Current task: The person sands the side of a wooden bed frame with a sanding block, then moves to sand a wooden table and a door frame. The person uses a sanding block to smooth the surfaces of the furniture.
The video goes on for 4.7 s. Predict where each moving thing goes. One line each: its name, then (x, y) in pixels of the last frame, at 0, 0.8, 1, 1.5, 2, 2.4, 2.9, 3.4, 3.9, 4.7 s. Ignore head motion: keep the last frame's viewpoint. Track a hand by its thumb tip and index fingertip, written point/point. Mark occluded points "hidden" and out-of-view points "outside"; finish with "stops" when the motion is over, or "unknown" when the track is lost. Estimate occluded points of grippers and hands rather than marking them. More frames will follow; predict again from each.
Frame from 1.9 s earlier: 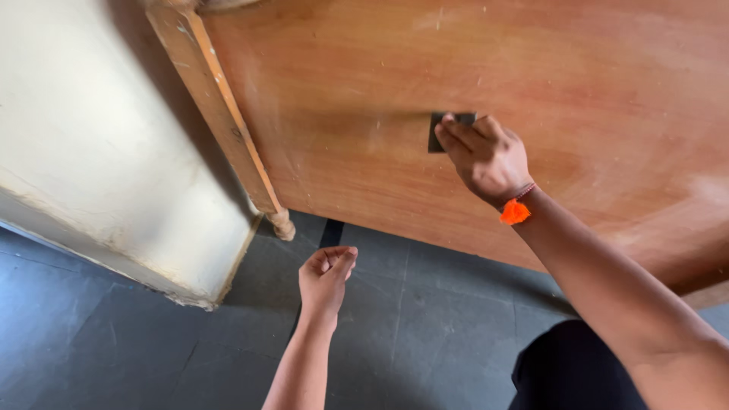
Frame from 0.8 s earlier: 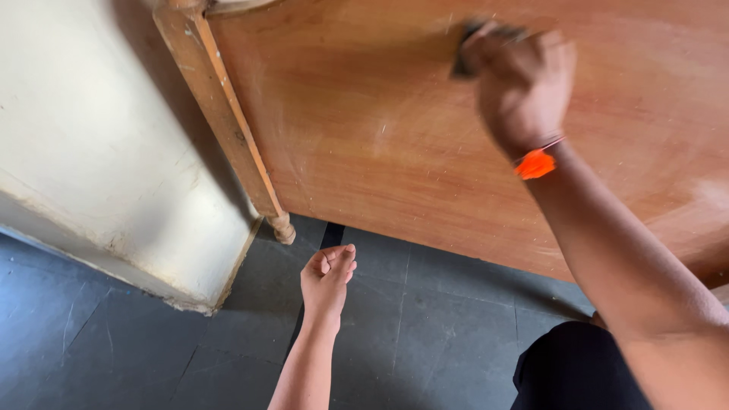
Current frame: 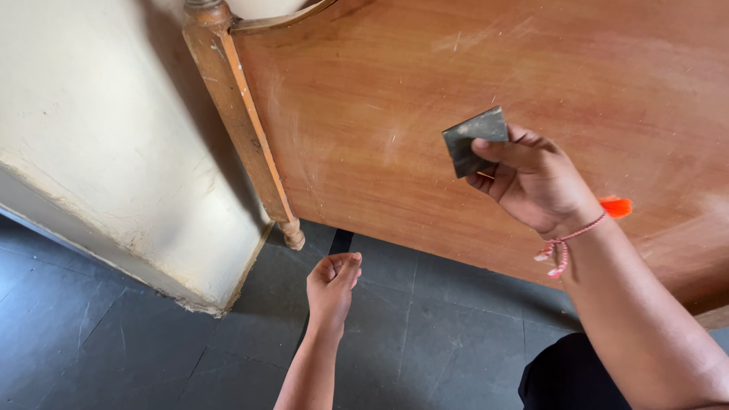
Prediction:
dark grey sandpaper piece: (475, 141) (378, 166) (399, 92) (424, 79) (370, 193) (454, 170) (569, 76) (433, 197) (512, 159) (502, 106)
right hand: (484, 143)/(476, 133) (392, 149)/(379, 139) (409, 117)/(395, 103) (461, 98)/(453, 94) (387, 187)/(379, 175) (462, 170)/(450, 163) (567, 109)/(564, 87) (439, 201)/(428, 197) (521, 158)/(509, 150) (505, 137)/(496, 119)

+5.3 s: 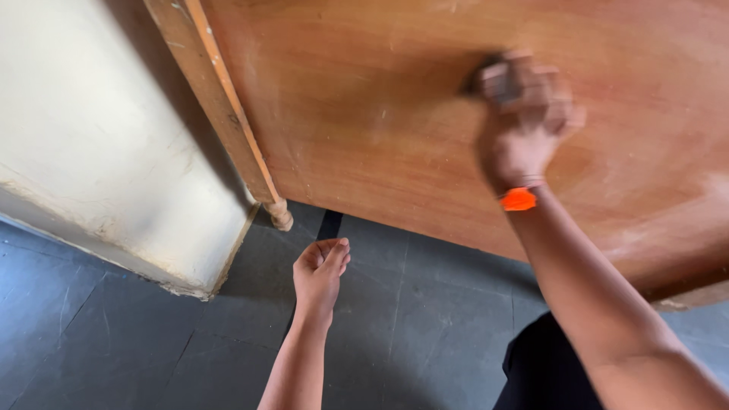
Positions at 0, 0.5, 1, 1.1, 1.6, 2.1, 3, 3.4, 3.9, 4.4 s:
dark grey sandpaper piece: (497, 77) (432, 187) (488, 193) (495, 196) (500, 168) (542, 91) (374, 147) (386, 133) (398, 56) (404, 63)
left hand: (345, 240)/(346, 246) (343, 243)/(344, 246) (363, 242)/(361, 245) (364, 243)/(363, 245) (369, 244)/(368, 246) (372, 241)/(372, 244) (351, 244)/(353, 247) (355, 245)/(355, 250) (352, 247)/(355, 248) (357, 243)/(357, 247)
right hand: (512, 115)/(497, 87) (435, 195)/(430, 180) (521, 189)/(485, 181) (532, 190)/(489, 183) (508, 174)/(502, 158) (542, 132)/(532, 100) (394, 162)/(373, 131) (398, 157)/(380, 130) (418, 82)/(395, 60) (420, 88)/(399, 63)

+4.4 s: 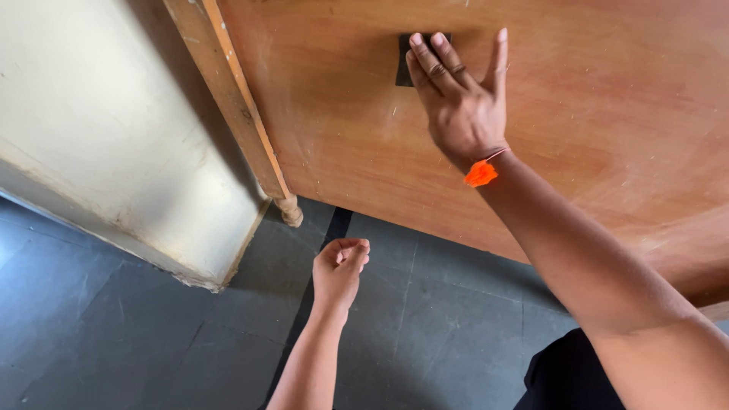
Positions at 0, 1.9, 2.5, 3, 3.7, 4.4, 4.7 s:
dark grey sandpaper piece: (417, 59) (355, 251) (343, 254) (322, 276) (307, 276) (314, 260) (343, 254)
left hand: (365, 240)/(365, 244) (351, 233)/(344, 234) (341, 241)/(340, 242) (315, 260)/(315, 263) (299, 260)/(299, 263) (304, 247)/(303, 251) (331, 237)/(328, 239)

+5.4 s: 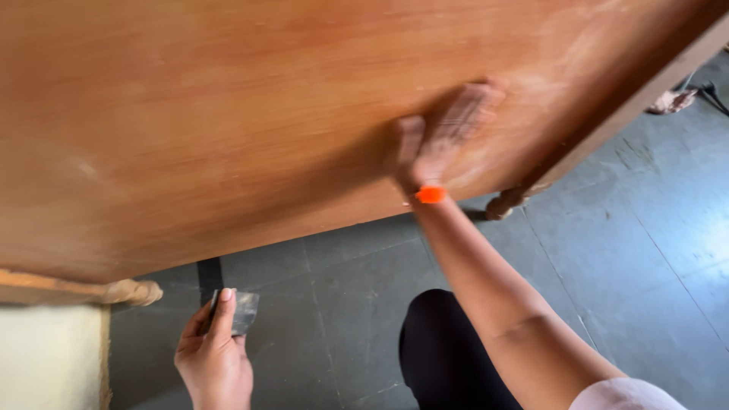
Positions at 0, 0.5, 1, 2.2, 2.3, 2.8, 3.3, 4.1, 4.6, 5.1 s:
dark grey sandpaper piece: (238, 311) (250, 309) (223, 327) (208, 353) (213, 350) (242, 337) (259, 321) (242, 326) (255, 316) (277, 88)
left hand: (226, 298)/(221, 300) (240, 295)/(237, 296) (207, 311)/(204, 310) (189, 338)/(192, 337) (195, 338)/(193, 337) (232, 322)/(227, 321) (251, 307)/(249, 304) (227, 312)/(224, 310) (244, 314)/(226, 312) (204, 324)/(203, 324)
right hand: (415, 119)/(475, 88) (538, 98)/(583, 91) (297, 285)/(296, 268) (380, 273)/(238, 333) (368, 309)/(246, 347) (326, 262)/(338, 221) (499, 5)/outside (308, 270)/(313, 250) (269, 321)/(263, 312) (299, 129)/(276, 110)

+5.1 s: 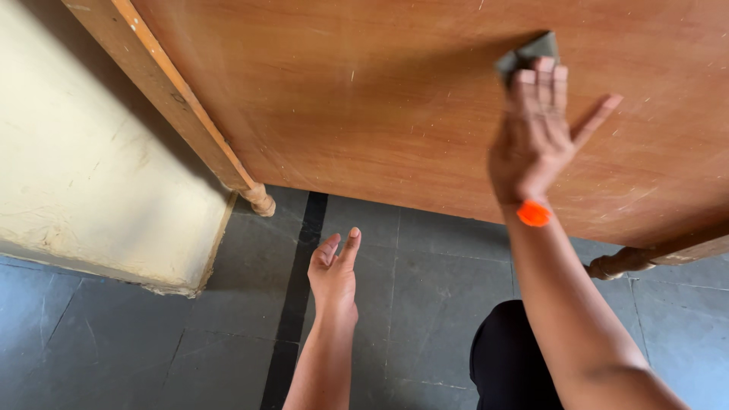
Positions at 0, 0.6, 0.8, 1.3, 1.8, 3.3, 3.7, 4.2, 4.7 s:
dark grey sandpaper piece: (529, 59) (394, 268) (402, 253) (408, 257) (411, 254) (425, 251) (422, 252) (420, 252) (426, 245)
left hand: (355, 231)/(336, 238) (352, 234)/(345, 235) (377, 237)/(372, 235) (395, 244)/(390, 242) (396, 250)/(383, 238) (404, 249)/(388, 233) (405, 249)/(390, 237) (405, 248)/(391, 239) (382, 237)/(376, 238)
right hand: (524, 100)/(518, 77) (406, 269)/(394, 259) (425, 256)/(413, 248) (429, 259)/(413, 249) (433, 257)/(416, 247) (440, 261)/(427, 241) (437, 261)/(424, 242) (433, 259)/(422, 241) (438, 251)/(429, 235)

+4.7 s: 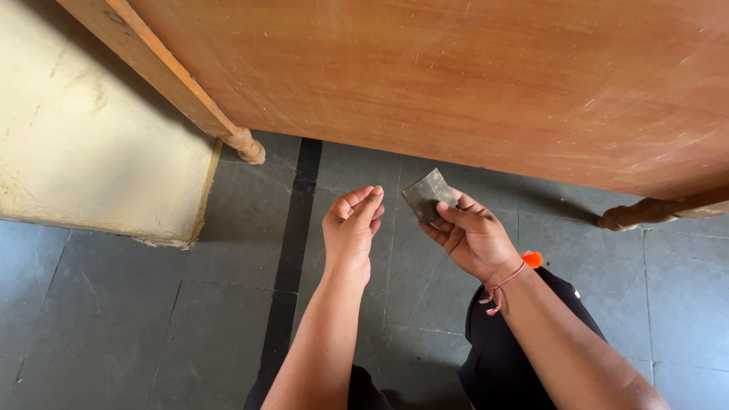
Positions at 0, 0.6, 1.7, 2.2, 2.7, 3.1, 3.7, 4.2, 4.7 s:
dark grey sandpaper piece: (429, 198) (384, 116) outside outside (386, 168) (421, 179) (412, 202) (446, 176) (329, 71)
left hand: (379, 190)/(373, 190) (366, 191)/(362, 190) (340, 191)/(339, 191) (332, 186)/(333, 186) (330, 187)/(335, 187) (367, 186)/(378, 183) (394, 198)/(391, 198) (416, 250)/(384, 227) (368, 259)/(360, 272)
right hand: (443, 205)/(434, 187) (410, 115)/(419, 107) outside outside (414, 180)/(406, 163) (452, 189)/(433, 173) (433, 209)/(420, 196) (450, 187)/(451, 170) (385, 77)/(368, 58)

